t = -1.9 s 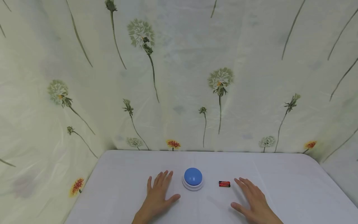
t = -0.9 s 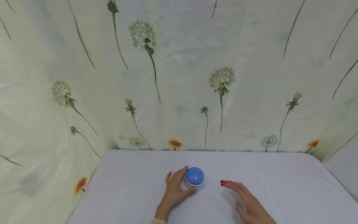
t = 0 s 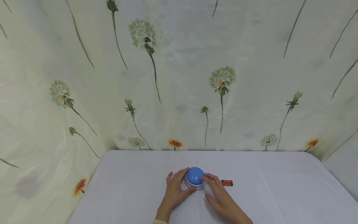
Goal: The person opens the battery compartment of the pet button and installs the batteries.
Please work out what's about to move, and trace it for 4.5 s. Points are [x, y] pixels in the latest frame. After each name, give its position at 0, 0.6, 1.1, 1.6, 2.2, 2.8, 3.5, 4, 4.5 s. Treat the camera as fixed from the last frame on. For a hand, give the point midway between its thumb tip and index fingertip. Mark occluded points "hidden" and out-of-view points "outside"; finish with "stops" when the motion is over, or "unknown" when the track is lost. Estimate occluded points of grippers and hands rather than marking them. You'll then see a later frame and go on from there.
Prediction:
right hand: [209, 183] [204, 178] [202, 177] [203, 177] [204, 177] [204, 177] [208, 175] stops

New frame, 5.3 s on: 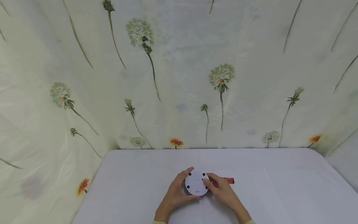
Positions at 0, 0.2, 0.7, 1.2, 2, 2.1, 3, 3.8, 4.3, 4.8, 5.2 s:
right hand: [209, 175] [208, 177] [206, 184] [206, 185] [205, 186] [205, 185] [203, 186] stops

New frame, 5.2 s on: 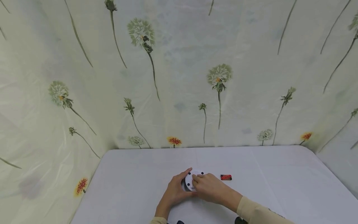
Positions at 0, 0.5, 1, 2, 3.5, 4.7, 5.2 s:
white battery cover: [195, 185] [195, 185] [194, 185] [195, 185] [197, 185] [208, 189] [214, 193]
right hand: [201, 184] [201, 184] [204, 185] [204, 187] [206, 187] [217, 193] [223, 196]

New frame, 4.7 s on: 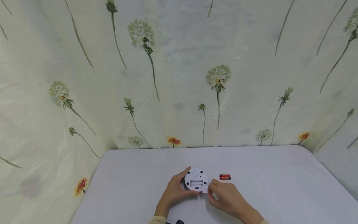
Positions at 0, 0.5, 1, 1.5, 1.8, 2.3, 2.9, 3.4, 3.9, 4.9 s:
white battery cover: [207, 189] [213, 193] [217, 199] [220, 204] stops
right hand: [216, 192] [222, 195] [226, 201] [229, 204] [230, 206] [230, 204] [235, 177] [230, 176] [231, 176] [232, 178]

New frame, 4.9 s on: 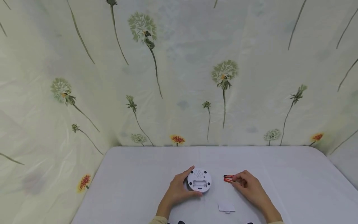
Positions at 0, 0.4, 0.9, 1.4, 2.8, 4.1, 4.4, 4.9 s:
red and black battery: [229, 180] [230, 180] [230, 176] [222, 177] [210, 181] [205, 182] [205, 182] [201, 182]
right hand: [238, 179] [238, 179] [237, 175] [230, 175] [218, 179] [213, 180] [212, 180] [209, 181]

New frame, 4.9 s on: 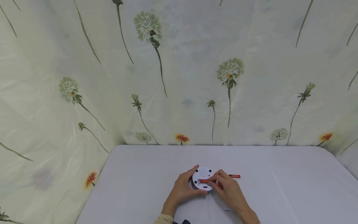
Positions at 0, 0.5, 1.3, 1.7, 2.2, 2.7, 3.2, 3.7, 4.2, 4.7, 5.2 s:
red and black battery: [235, 176] [235, 176] [235, 176] [235, 176] [235, 176] [235, 176] [234, 175] [234, 176] [233, 174] [228, 172] [223, 174]
right hand: [214, 180] [214, 179] [214, 180] [213, 180] [214, 180] [239, 167] [237, 172] [236, 174] [235, 174] [230, 171] [225, 172]

